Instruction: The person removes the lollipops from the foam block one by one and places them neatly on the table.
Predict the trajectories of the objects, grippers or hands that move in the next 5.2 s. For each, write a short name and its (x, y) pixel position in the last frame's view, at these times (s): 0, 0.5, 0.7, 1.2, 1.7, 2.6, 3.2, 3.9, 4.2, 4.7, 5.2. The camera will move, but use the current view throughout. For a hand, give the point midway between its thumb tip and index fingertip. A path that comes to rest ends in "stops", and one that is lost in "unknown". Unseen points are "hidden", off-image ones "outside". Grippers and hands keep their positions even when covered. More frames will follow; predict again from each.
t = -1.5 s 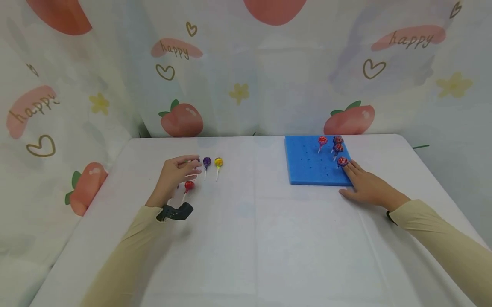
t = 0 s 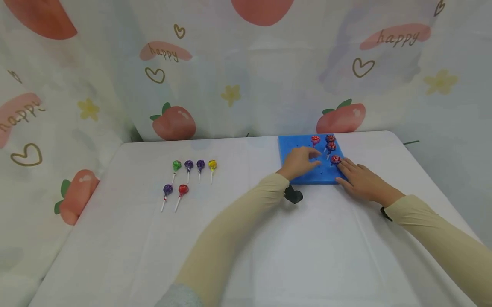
purple lollipop: (335, 161) (335, 161) (335, 160) (336, 159) (336, 156) (328, 147) (295, 146) (259, 154) (243, 160) (216, 174) (202, 182)
left hand: (329, 159) (338, 161) (340, 161) (342, 161) (343, 158) (334, 149) (306, 151) (270, 160) (254, 166) (227, 179) (213, 189)

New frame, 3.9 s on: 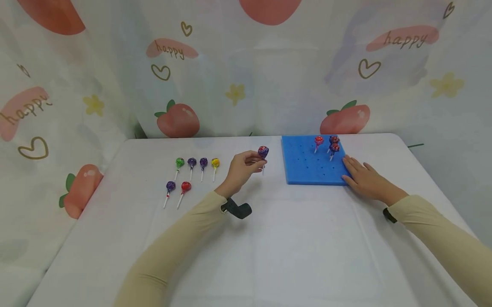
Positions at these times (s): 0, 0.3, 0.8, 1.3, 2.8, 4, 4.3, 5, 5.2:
purple lollipop: (263, 153) (246, 159) (219, 173) (205, 180) (200, 189) stops
left hand: (273, 160) (257, 165) (230, 178) (216, 187) (208, 193) (206, 180) (217, 171) (282, 152) (300, 149)

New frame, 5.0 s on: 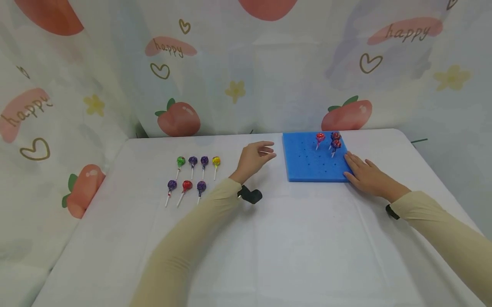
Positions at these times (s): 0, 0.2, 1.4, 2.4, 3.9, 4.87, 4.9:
pink lollipop: (320, 138) (320, 138) (320, 138) (319, 141) (284, 136) (243, 165) (242, 166)
left hand: (283, 150) (300, 146) (327, 143) (326, 144) (293, 141) (252, 172) (251, 173)

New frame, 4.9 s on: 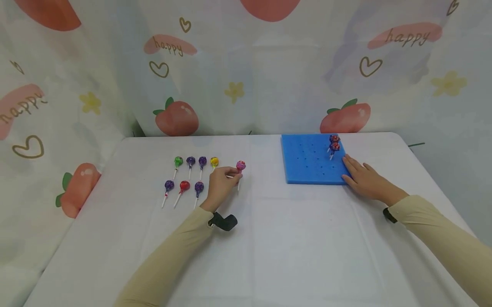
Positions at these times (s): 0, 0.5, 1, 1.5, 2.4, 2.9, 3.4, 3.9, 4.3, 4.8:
pink lollipop: (241, 167) (228, 176) (220, 182) (214, 188) stops
left hand: (250, 174) (238, 182) (230, 188) (224, 194) (221, 197) (219, 196) (221, 197) (223, 198) (220, 194) (221, 179)

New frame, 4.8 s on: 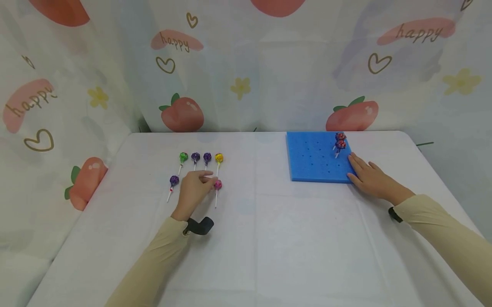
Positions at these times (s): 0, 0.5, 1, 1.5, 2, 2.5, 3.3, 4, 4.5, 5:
purple lollipop: (341, 146) (341, 146) (341, 146) (341, 146) (341, 147) (341, 147) (340, 137) (308, 144) (269, 146) (240, 149)
left hand: (225, 176) (269, 155) (321, 150) (337, 150) (347, 152) (348, 152) (348, 144) (317, 153) (279, 154) (250, 157)

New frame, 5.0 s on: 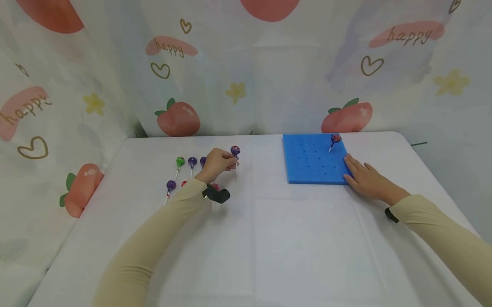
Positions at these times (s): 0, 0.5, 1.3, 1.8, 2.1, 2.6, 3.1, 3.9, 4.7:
purple lollipop: (235, 153) (224, 157) (226, 162) (228, 162) stops
left hand: (246, 160) (234, 164) (234, 169) (237, 169) (237, 169) (236, 167) (236, 160) (269, 142) (316, 141)

